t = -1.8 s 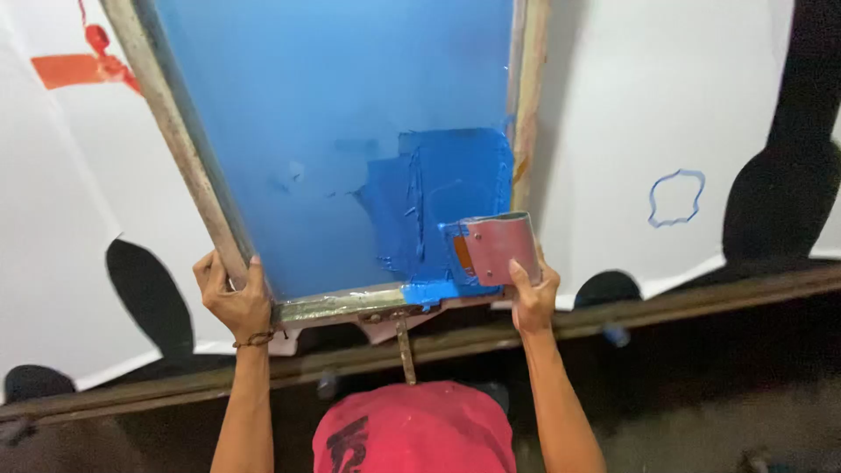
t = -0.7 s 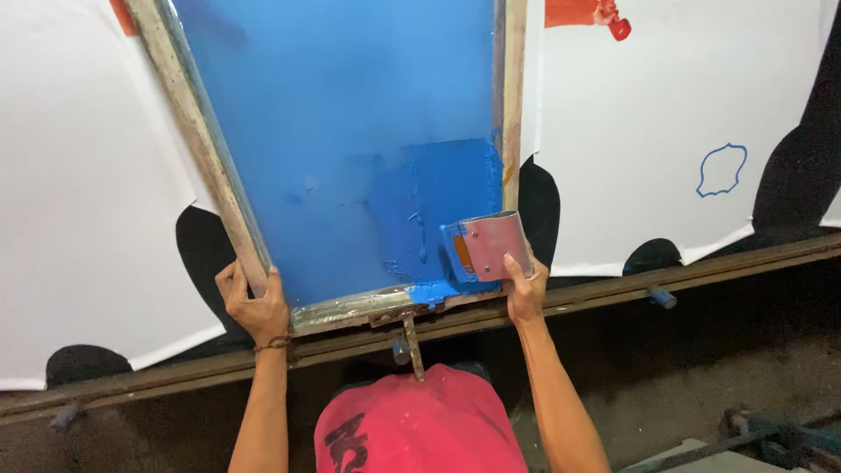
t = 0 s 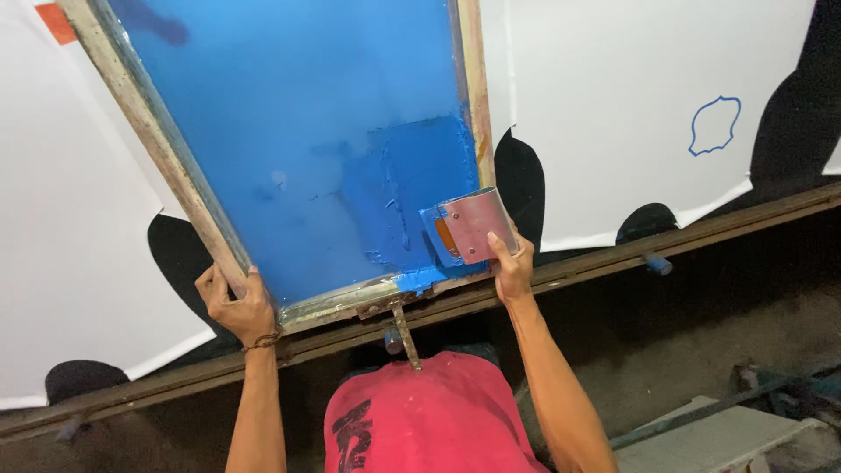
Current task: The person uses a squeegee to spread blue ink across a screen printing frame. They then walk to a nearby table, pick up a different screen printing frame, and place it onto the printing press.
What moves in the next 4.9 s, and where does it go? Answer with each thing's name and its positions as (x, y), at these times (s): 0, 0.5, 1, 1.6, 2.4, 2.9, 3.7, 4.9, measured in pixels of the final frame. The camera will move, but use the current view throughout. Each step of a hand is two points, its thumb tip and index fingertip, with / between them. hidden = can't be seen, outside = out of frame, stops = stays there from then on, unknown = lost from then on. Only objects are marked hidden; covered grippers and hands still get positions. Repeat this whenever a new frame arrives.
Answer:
wooden screen printing frame with blue mesh: (315, 112) (308, 115) (304, 107) (304, 107) (304, 107) (304, 107) (304, 107) (303, 92)
small metal-handled squeegee: (469, 227) (467, 232) (432, 190) (448, 266) (447, 255) (433, 178) (450, 277) (466, 235)
left hand: (249, 267)/(214, 257) (246, 273)/(216, 257) (411, 226)/(406, 200) (425, 290)/(431, 280) (427, 280)/(430, 270) (403, 194)/(410, 188) (418, 295)/(432, 283) (251, 276)/(229, 271)
right hand: (481, 233)/(481, 223) (479, 234)/(478, 223) (456, 197)/(450, 188) (475, 279)/(462, 266) (471, 266)/(462, 255) (460, 181)/(456, 175) (476, 286)/(466, 274) (485, 240)/(492, 208)

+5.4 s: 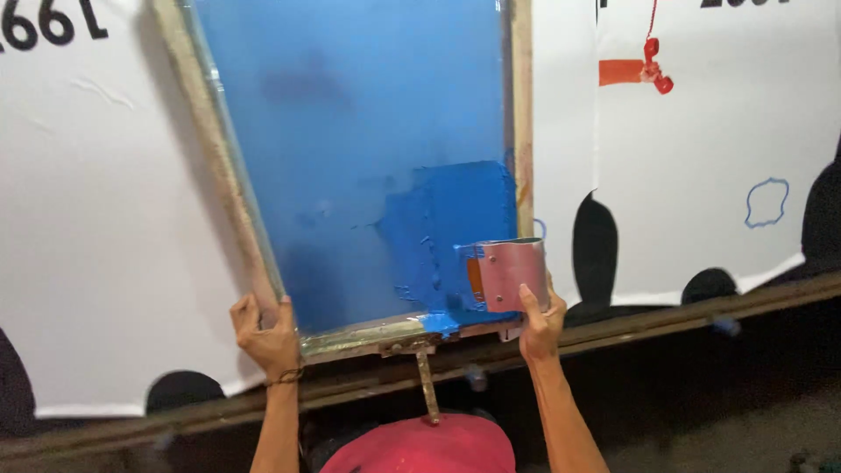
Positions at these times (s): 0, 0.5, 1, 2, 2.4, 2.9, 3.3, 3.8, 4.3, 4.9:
wooden screen printing frame with blue mesh: (365, 138) (363, 144) (354, 130) (362, 119) (354, 115) (353, 119) (352, 119) (351, 116) (350, 119) (367, 138)
left hand: (287, 299)/(260, 291) (295, 300)/(269, 292) (286, 308)/(260, 291) (284, 304)/(258, 287) (263, 299)/(259, 286) (263, 300)/(261, 289) (265, 301)/(262, 289) (267, 302)/(263, 287) (266, 298)/(261, 289) (269, 292)/(260, 279)
right hand: (517, 284)/(519, 270) (521, 281)/(520, 275) (538, 292)/(535, 276) (535, 289)/(533, 266) (531, 292)/(534, 263) (526, 291)/(517, 282) (525, 291)/(524, 269) (527, 290)/(533, 264) (527, 290)/(528, 266) (520, 295)/(527, 268)

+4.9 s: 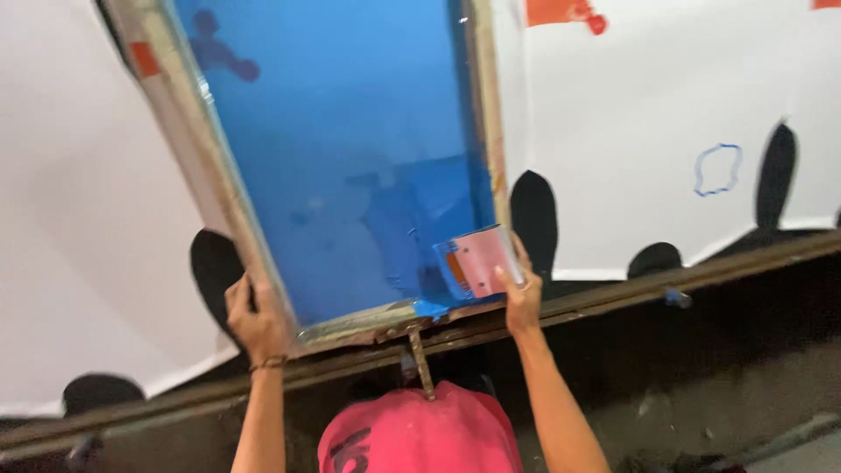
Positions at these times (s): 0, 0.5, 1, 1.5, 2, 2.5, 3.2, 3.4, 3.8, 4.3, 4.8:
small metal-handled squeegee: (480, 264) (481, 249) (482, 251) (479, 248) (485, 252) (453, 259) (464, 267) (469, 286) (462, 209) (468, 287) (457, 200)
left hand: (259, 282)/(250, 271) (277, 279)/(246, 259) (272, 280)/(243, 260) (273, 281)/(245, 259) (275, 277)/(240, 259) (430, 292)/(434, 261) (443, 293)/(449, 282) (444, 309)/(455, 295) (443, 236)/(443, 224) (446, 314)/(452, 300) (434, 231)/(437, 215)
right hand: (495, 270)/(500, 246) (485, 256)/(491, 230) (492, 257)/(495, 231) (484, 258)/(487, 231) (494, 265)/(497, 238) (469, 266)/(465, 258) (485, 274)/(481, 268) (494, 289)/(484, 282) (486, 213)/(480, 210) (492, 292)/(484, 286) (480, 201)/(476, 198)

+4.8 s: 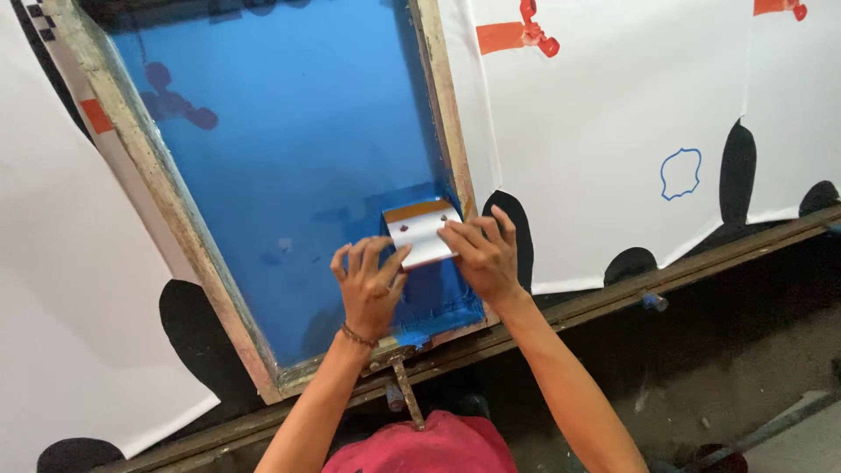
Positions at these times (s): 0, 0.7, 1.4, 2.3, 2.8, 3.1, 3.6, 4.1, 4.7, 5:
wooden screen printing frame with blue mesh: (302, 168) (302, 168) (294, 171) (314, 177) (314, 181) (314, 175) (303, 167) (295, 159) (290, 156) (287, 158)
small metal-handled squeegee: (424, 233) (448, 325) (453, 292) (467, 276) (469, 280) (470, 283) (469, 285) (466, 286) stops
left hand: (405, 265)/(406, 250) (428, 353)/(434, 341) (246, 330)/(219, 332) (248, 333)/(215, 317) (253, 335)/(224, 319) (248, 332)/(218, 316) (250, 337)/(234, 327) (253, 338)/(231, 323) (252, 339)/(224, 322) (251, 337)/(223, 323)
right hand: (447, 233)/(443, 230) (480, 328)/(462, 322) (470, 302)/(464, 285) (477, 282)/(477, 282) (481, 285)/(481, 285) (481, 288)/(481, 287) (485, 292)/(487, 266) (482, 292)/(487, 261) stops

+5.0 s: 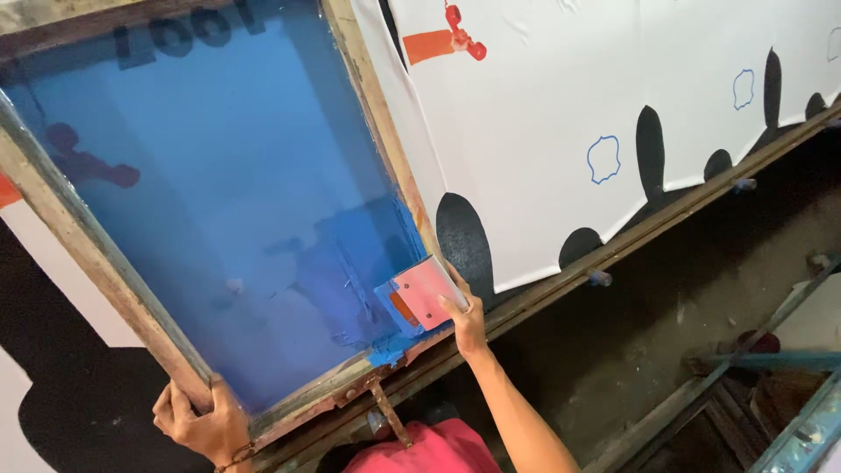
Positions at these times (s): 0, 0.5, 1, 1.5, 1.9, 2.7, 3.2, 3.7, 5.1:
wooden screen printing frame with blue mesh: (226, 191) (226, 190) (228, 191) (232, 190) (231, 189) (233, 190) (233, 192) (244, 209) (258, 218)

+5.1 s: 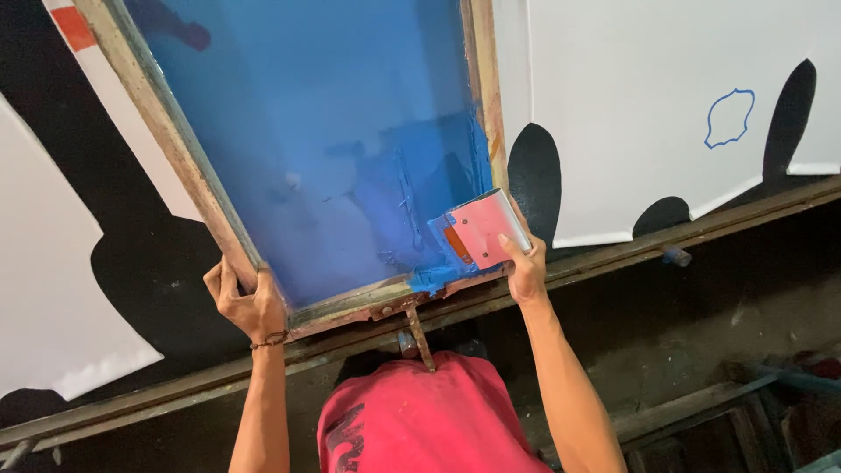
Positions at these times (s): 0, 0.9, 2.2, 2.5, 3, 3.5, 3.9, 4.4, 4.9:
small metal-handled squeegee: (482, 231) (429, 267) (436, 184) (447, 238) (449, 166) (465, 259) (459, 202) (458, 202) (472, 269)
left hand: (257, 274)/(220, 248) (347, 271)/(333, 249) (410, 222)/(410, 206) (432, 280)/(429, 265) (426, 199)/(423, 186) (440, 291)/(446, 278) (431, 231)/(434, 220) (434, 238)/(435, 223) (442, 295)/(452, 286)
right hand: (494, 239)/(498, 211) (432, 289)/(440, 275) (462, 186)/(454, 179) (468, 237)/(462, 236) (479, 164)/(473, 160) (495, 268)/(482, 258) (492, 202)/(483, 195) (489, 210)/(481, 201) (509, 276)/(489, 265)

